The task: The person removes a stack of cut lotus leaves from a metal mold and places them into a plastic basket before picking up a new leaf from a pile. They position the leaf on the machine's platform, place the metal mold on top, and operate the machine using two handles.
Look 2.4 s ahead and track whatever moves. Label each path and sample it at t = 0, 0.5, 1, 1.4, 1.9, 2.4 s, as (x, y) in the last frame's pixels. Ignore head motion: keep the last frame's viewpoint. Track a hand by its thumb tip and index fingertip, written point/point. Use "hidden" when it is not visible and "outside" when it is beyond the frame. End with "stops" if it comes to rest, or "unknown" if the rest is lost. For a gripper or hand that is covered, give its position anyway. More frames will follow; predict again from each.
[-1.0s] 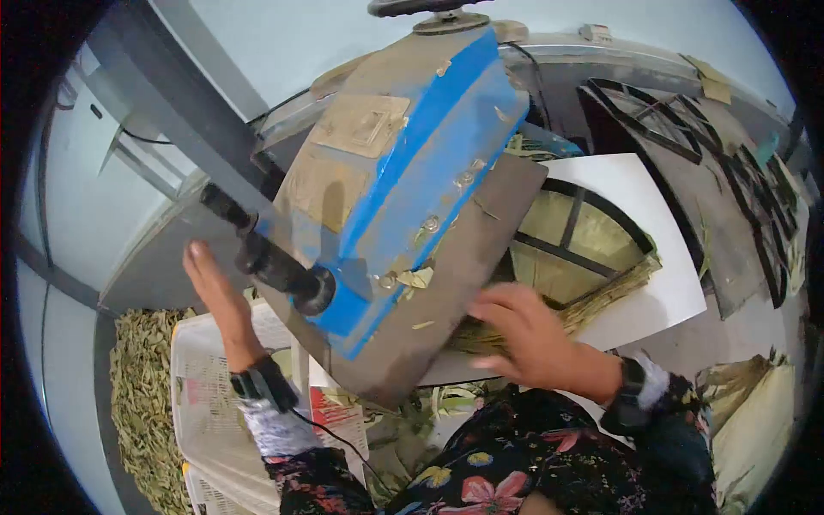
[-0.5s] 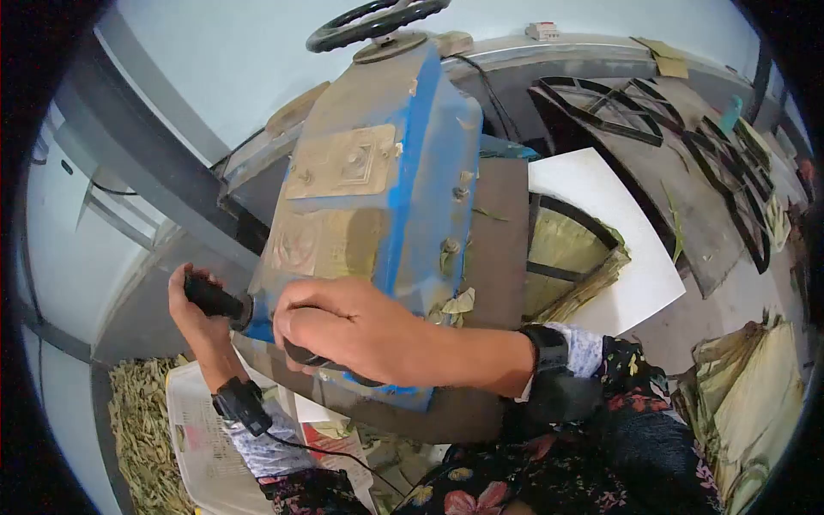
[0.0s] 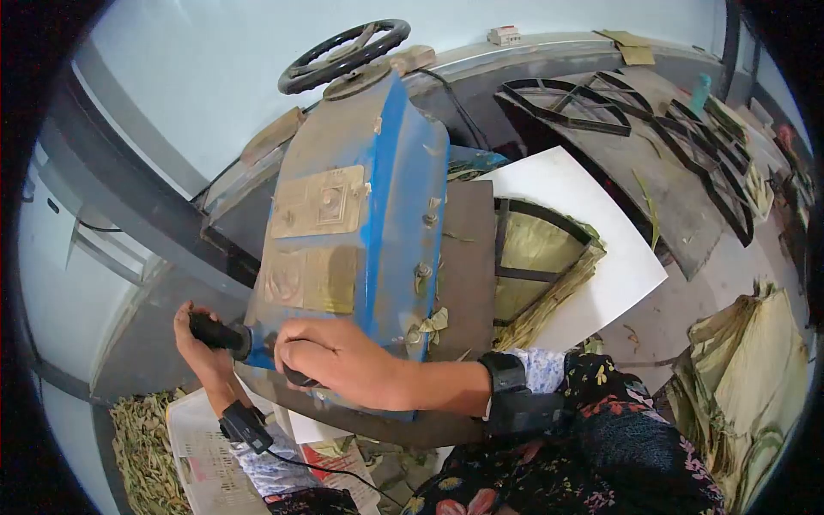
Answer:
blue swing-arm press head with two handles: (354, 251) (359, 252) (441, 211) (471, 197) (470, 209) (465, 214)
left hand: (181, 310)/(190, 302) (187, 313)/(195, 306) (195, 346)/(226, 311) (332, 331)/(352, 284) (478, 302)/(469, 266) (487, 301)/(489, 276)
right hand: (284, 350)/(289, 369) (295, 347)/(295, 368) (514, 262)/(474, 285) (634, 153)/(610, 190) (641, 136)/(634, 165) (639, 147)/(630, 172)

